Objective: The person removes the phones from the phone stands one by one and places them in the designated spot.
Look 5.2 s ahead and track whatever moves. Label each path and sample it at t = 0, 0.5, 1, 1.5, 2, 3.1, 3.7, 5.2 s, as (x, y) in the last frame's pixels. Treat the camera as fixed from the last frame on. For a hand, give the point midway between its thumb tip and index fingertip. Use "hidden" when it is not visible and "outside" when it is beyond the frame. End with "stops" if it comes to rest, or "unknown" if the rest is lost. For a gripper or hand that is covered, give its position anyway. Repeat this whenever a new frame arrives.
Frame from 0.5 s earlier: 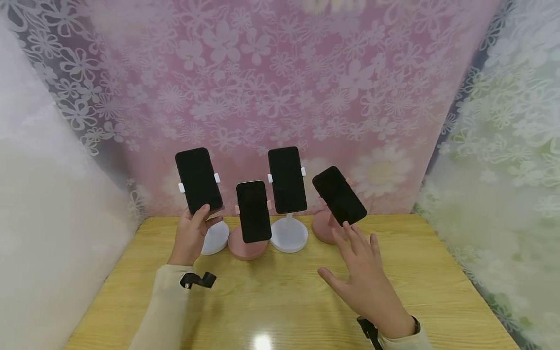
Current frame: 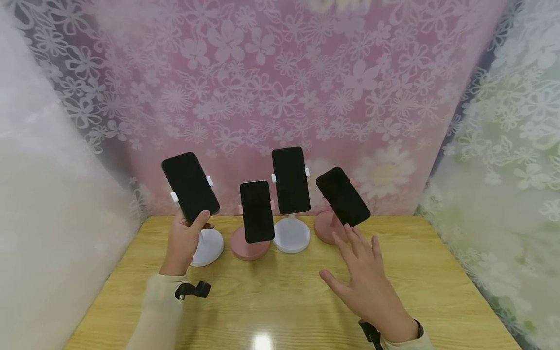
white phone stand: (205, 237) (177, 277) (239, 300) (284, 314) (294, 313) (260, 301) (258, 297) (253, 294)
large black smartphone: (191, 188) (159, 217) (224, 239) (283, 248) (295, 255) (281, 252) (281, 252) (275, 251)
left hand: (213, 206) (188, 239) (247, 266) (297, 282) (304, 282) (260, 252) (266, 254) (263, 256)
right hand: (332, 251) (327, 256) (328, 255) (338, 250) (335, 256) (314, 248) (312, 250) (305, 247)

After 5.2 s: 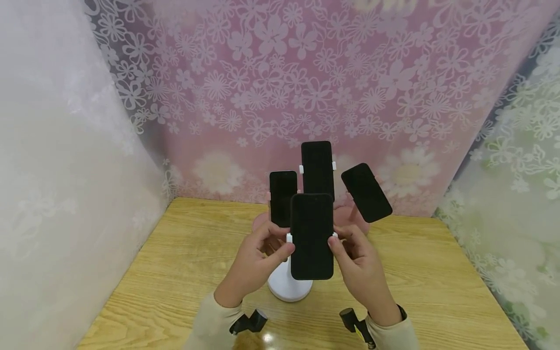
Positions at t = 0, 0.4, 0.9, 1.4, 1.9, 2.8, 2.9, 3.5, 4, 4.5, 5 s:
right hand: (336, 236) (335, 237) (334, 236) (312, 205) (293, 206) (298, 207) (298, 206) (299, 205) stops

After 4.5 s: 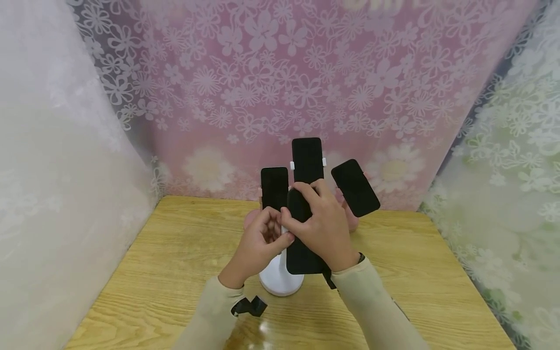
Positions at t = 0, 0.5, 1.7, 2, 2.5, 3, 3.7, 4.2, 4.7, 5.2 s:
large black smartphone: (307, 231) (307, 232) (307, 232) (307, 233) (307, 236) (307, 236) (308, 239) (309, 245) (312, 248) (314, 251)
left hand: (295, 231) (295, 232) (298, 234) (297, 235) (296, 239) (296, 239) (297, 241) (296, 241) (292, 243) (303, 242)
right hand: (294, 199) (293, 199) (295, 198) (295, 199) (294, 202) (294, 204) (294, 208) (293, 213) (300, 216) (299, 219)

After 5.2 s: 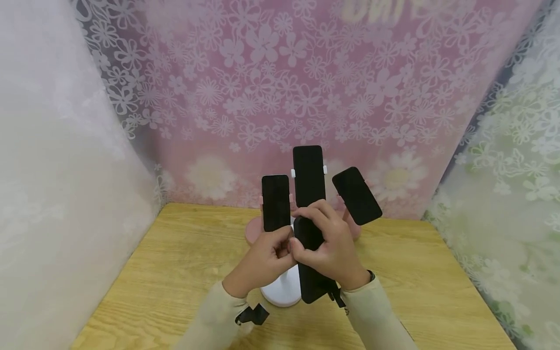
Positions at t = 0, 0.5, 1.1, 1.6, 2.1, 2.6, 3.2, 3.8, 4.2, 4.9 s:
white phone stand: (285, 278) (290, 281) (293, 272) (292, 273) (293, 273) (291, 274) (290, 272) (292, 270) (294, 269) (259, 274)
large black smartphone: (313, 260) (317, 275) (355, 299) (377, 305) (376, 293) (378, 290) (376, 289) (377, 275) stops
left hand: (302, 249) (310, 248) (306, 252) (298, 250) (304, 248) (303, 249) (301, 248) (300, 249) (302, 250) (269, 255)
right hand: (299, 227) (297, 248) (341, 278) (361, 277) (360, 268) (363, 264) (361, 264) (347, 253) (335, 280) (326, 285)

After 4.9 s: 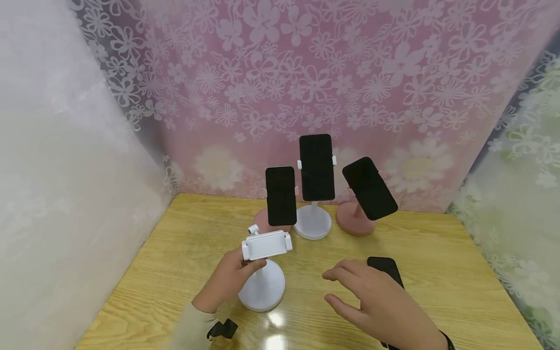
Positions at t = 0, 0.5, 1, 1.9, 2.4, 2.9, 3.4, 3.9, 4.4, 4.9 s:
white phone stand: (261, 272) (233, 232) (228, 211) (224, 196) (224, 202) stops
pink phone stand: (268, 223) (268, 223) (268, 223) (268, 223) (273, 230) (273, 234) (269, 255) (266, 286) (286, 310) (285, 305)
small black smartphone: (281, 195) (281, 195) (281, 195) (281, 195) (281, 197) (278, 200) (275, 222) (274, 247) (303, 274) (310, 275)
left hand: (273, 252) (242, 217) (235, 196) (233, 198) (275, 185) (278, 193) (275, 212) (273, 235) (299, 261) (309, 262)
right hand: (329, 289) (328, 292) (328, 290) (321, 289) (324, 292) (329, 292) (336, 295) (338, 293) (330, 270) (330, 259)

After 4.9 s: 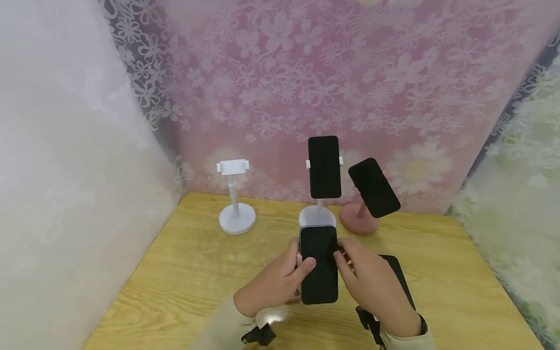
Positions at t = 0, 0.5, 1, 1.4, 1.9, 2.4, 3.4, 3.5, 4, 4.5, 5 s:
pink phone stand: (294, 295) (284, 284) (285, 284) (284, 284) (281, 286) (279, 287) (278, 285) stops
small black smartphone: (318, 264) (312, 262) (313, 263) (312, 264) stops
left hand: (319, 251) (297, 260) (299, 259) (297, 257) (295, 258) (294, 259) (294, 258) (294, 257) (299, 251) stops
right hand: (338, 250) (328, 248) (330, 250) (330, 253) (329, 258) (328, 262) (292, 230) stops

